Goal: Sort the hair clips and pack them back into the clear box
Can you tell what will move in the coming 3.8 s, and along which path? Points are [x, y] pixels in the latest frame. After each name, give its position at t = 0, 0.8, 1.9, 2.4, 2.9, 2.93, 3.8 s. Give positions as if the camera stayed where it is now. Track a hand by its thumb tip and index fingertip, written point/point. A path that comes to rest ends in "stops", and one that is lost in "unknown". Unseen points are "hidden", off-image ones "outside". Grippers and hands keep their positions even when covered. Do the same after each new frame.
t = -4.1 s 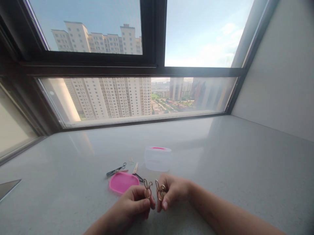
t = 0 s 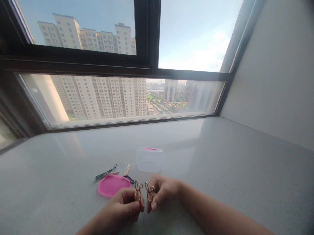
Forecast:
gold bunny-shaped hair clip: [138, 193] [138, 190] [130, 177] [130, 177] [134, 177] stops
gold bunny-shaped hair clip: [150, 193] [149, 190] [148, 176] stops
left hand: [140, 205]/[143, 209] [141, 198]/[144, 203] [133, 183]/[135, 172] [134, 185]/[138, 170] [134, 184]/[139, 174] stops
right hand: [154, 213]/[148, 208] [153, 207]/[147, 204] [147, 187]/[140, 184] [151, 186]/[139, 172] [152, 185]/[138, 165] [152, 185]/[138, 165] [151, 185]/[139, 163]

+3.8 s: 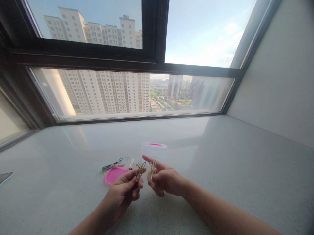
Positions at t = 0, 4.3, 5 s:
gold bunny-shaped hair clip: [140, 170] [150, 178] [150, 178]
gold bunny-shaped hair clip: [153, 170] [151, 176] [151, 176]
right hand: [155, 178]/[143, 156] [149, 184]/[151, 179] [148, 184]/[151, 179]

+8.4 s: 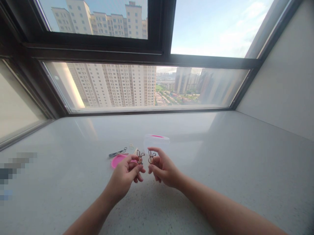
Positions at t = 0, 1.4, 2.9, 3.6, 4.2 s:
left hand: [144, 164]/[141, 161] [138, 163]/[137, 148] [139, 163]/[137, 147] [142, 163]/[138, 161] [142, 163]/[138, 162]
right hand: [150, 167]/[148, 151] [152, 166]/[151, 148] [154, 161]/[149, 149] [148, 167]/[148, 162] [148, 167]/[149, 162]

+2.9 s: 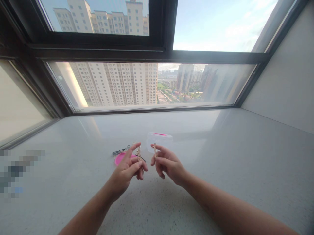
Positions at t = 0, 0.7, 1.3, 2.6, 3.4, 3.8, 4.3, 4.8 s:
left hand: [142, 161]/[140, 145] [145, 161]/[141, 159] [145, 161]/[141, 159] [146, 162]/[142, 160] [146, 164]/[141, 163] [147, 166]/[144, 164] [148, 169]/[143, 166] [146, 169]/[141, 166]
right hand: [157, 159]/[151, 147] [152, 164]/[151, 160] [151, 164]/[152, 160] [151, 166]/[153, 161] stops

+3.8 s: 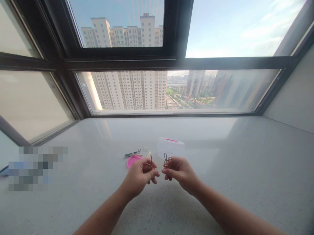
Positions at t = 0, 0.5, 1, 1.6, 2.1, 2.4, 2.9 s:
gold bunny-shaped hair clip: [151, 163] [153, 163] [150, 164] [153, 163] [156, 164] [161, 165] [163, 165]
gold bunny-shaped hair clip: [166, 161] [167, 160] [167, 161] [161, 164] [160, 164] [166, 165] [167, 164]
left hand: [159, 171]/[156, 169] [160, 175]/[155, 171] [158, 174]/[153, 171] [160, 174]/[155, 172] [161, 176]/[159, 173] [163, 178]/[166, 178] [162, 173]/[165, 172]
right hand: [163, 172]/[166, 168] [163, 171]/[167, 168] [163, 172]/[165, 168] [161, 176]/[162, 172] [161, 172]/[160, 175] [161, 171]/[160, 176] [162, 163]/[163, 175]

